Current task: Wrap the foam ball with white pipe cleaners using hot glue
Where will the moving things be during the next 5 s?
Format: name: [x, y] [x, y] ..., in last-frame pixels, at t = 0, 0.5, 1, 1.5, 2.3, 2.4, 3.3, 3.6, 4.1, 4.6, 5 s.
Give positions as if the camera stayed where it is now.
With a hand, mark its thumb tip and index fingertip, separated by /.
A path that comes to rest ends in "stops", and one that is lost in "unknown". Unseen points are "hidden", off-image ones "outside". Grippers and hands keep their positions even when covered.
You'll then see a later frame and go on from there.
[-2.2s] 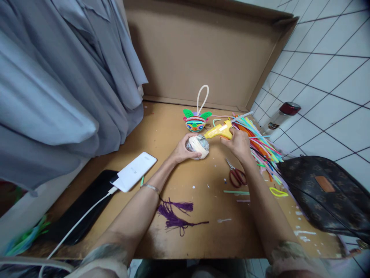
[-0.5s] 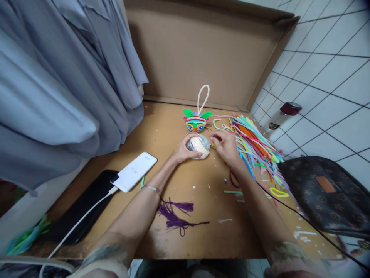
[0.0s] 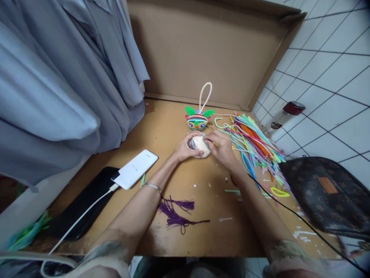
foam ball partly wrapped in white: [200, 146] [200, 146] [200, 147] [201, 147] [208, 156] [208, 156] [209, 157] [202, 152] stops
yellow hot glue gun: [221, 146] [226, 150] [230, 153] stops
left hand: [204, 154]/[202, 137] [203, 154]/[202, 137] [202, 152]/[204, 139] [207, 158]/[204, 136] [213, 170]/[209, 149] [212, 169]/[208, 148] [210, 168]/[207, 149] [206, 160]/[200, 142] stops
right hand: [205, 140]/[201, 141] [206, 141]/[201, 143] [205, 141]/[201, 143] [209, 142]/[200, 139] [218, 156]/[220, 146] [214, 159]/[218, 147] [220, 165]/[219, 153] [248, 205]/[241, 201] [286, 156]/[286, 152] [273, 152]/[269, 148] [268, 158]/[263, 156]

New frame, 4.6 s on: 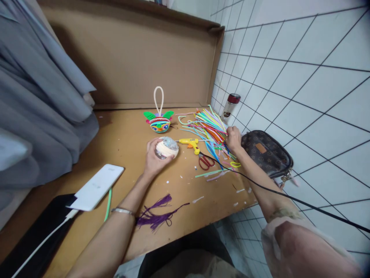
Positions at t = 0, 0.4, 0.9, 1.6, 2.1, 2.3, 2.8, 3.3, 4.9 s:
foam ball partly wrapped in white: [167, 148] [168, 148] [168, 148] [168, 148] [168, 148] [168, 148] [169, 149] [148, 142] [164, 146]
yellow hot glue gun: [191, 144] [191, 144] [191, 144] [191, 144] [191, 144] [191, 144] [191, 144] [191, 144] [200, 128]
white pipe cleaner: hidden hidden hidden [218, 123] [236, 77] [240, 107] [236, 202] [174, 208] [168, 188]
left hand: [171, 155]/[162, 141] [172, 155]/[163, 141] [172, 155]/[163, 141] [172, 155]/[164, 140] [173, 156]/[165, 141] [173, 156]/[165, 141] [173, 156]/[165, 140] [154, 144]/[139, 136] [169, 150]/[159, 137]
right hand: [227, 134]/[225, 132] [225, 140]/[222, 140] [225, 132]/[221, 132] [222, 131]/[221, 131] [232, 108]/[231, 110] [237, 111]/[239, 112] [232, 202]/[227, 197] [189, 245]/[172, 239] [196, 134]/[199, 136]

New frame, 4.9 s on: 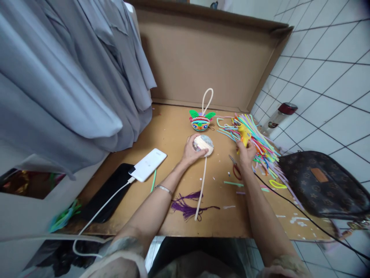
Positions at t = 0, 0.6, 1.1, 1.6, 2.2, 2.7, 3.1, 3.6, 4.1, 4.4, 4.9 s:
yellow hot glue gun: [245, 136] [233, 140] [230, 139] [229, 140] [229, 140] [228, 140] [229, 139] [229, 140] [231, 140] [236, 138] [236, 145]
left hand: [206, 150]/[200, 135] [209, 156]/[206, 140] [210, 157]/[207, 140] [210, 157]/[207, 140] [210, 156]/[207, 140] [210, 156]/[207, 140] [210, 156]/[207, 140] [210, 156]/[207, 140] [210, 156]/[208, 140] [210, 156]/[207, 140] [204, 148]/[197, 134]
right hand: [238, 141]/[239, 143] [229, 148]/[235, 147] [226, 148]/[231, 146] [226, 148]/[231, 146] [229, 148]/[231, 145] [230, 149]/[231, 145] [230, 148]/[231, 145] [231, 148]/[232, 145] [232, 148]/[233, 144] [232, 146]/[236, 144] [236, 150]/[241, 146]

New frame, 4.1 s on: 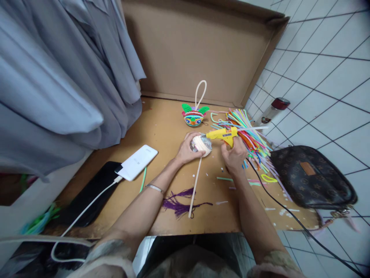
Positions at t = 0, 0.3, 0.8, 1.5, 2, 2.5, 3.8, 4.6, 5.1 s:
foam ball partly wrapped in white: [201, 145] [201, 145] [193, 138] [191, 137] [198, 142] [202, 146] stops
yellow hot glue gun: [224, 135] [230, 133] [229, 141] [230, 145] stops
white pipe cleaner: [196, 183] [196, 183] [196, 183] [215, 170] [224, 167] [279, 143] [229, 200] [225, 200] [218, 200]
left hand: [203, 153]/[201, 136] [203, 152]/[200, 136] [197, 144]/[189, 129] [195, 141]/[186, 128] [201, 149]/[196, 133] [203, 154]/[201, 137] [204, 155]/[205, 139] stops
right hand: [225, 144]/[227, 140] [226, 142]/[230, 140] [230, 146]/[235, 142] [207, 153]/[205, 153] [218, 143]/[217, 140] [227, 138]/[222, 140] [209, 148]/[204, 147] stops

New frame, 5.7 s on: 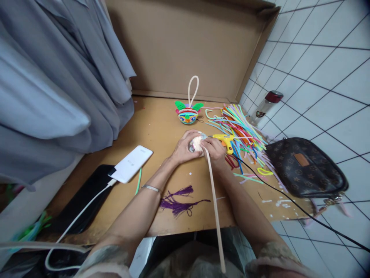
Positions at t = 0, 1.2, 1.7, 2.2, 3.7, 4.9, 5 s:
white pipe cleaner: [214, 197] [214, 199] [213, 197] [223, 197] [220, 192] [141, 133] [154, 132]
left hand: [200, 153]/[202, 136] [203, 150]/[201, 136] [201, 154]/[198, 137] [198, 156]/[197, 138] [199, 156]/[195, 137] [185, 139]/[192, 133] [186, 139]/[194, 134]
right hand: [202, 146]/[198, 144] [200, 146]/[197, 143] [202, 147]/[198, 145] [200, 148]/[196, 149] [198, 151]/[195, 145] [203, 147]/[206, 132] [200, 149]/[203, 133]

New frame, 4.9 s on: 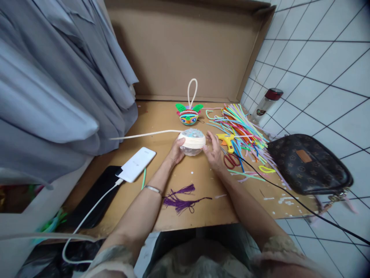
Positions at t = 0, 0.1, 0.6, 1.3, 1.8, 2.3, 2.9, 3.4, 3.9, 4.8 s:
foam ball partly wrapped in white: [192, 142] [193, 142] [192, 141] [190, 140] [193, 141] [192, 139] [189, 136] [186, 136] [194, 143] [195, 142]
yellow hot glue gun: [227, 140] [227, 140] [227, 140] [227, 140] [227, 140] [227, 140] [227, 140] [227, 140] [224, 138] [217, 130]
white pipe cleaner: [145, 135] [156, 134] [149, 138] [153, 136] [157, 134] [138, 152] [140, 152] [137, 155] [144, 165] [157, 173]
left hand: [185, 139]/[193, 133] [186, 139]/[194, 134] [187, 137]/[192, 133] [176, 131]/[191, 130] [184, 134]/[193, 133] [189, 137]/[185, 131] [188, 137]/[181, 129] [188, 136]/[179, 129] [199, 147]/[192, 135] [199, 150]/[195, 134]
right hand: [203, 146]/[206, 132] [200, 148]/[203, 133] [199, 146]/[201, 132] [204, 145]/[209, 129] [196, 147]/[202, 132] [207, 139]/[198, 135] [193, 148]/[195, 151] [181, 167]/[178, 164] [220, 143]/[232, 142] [216, 135]/[219, 133]

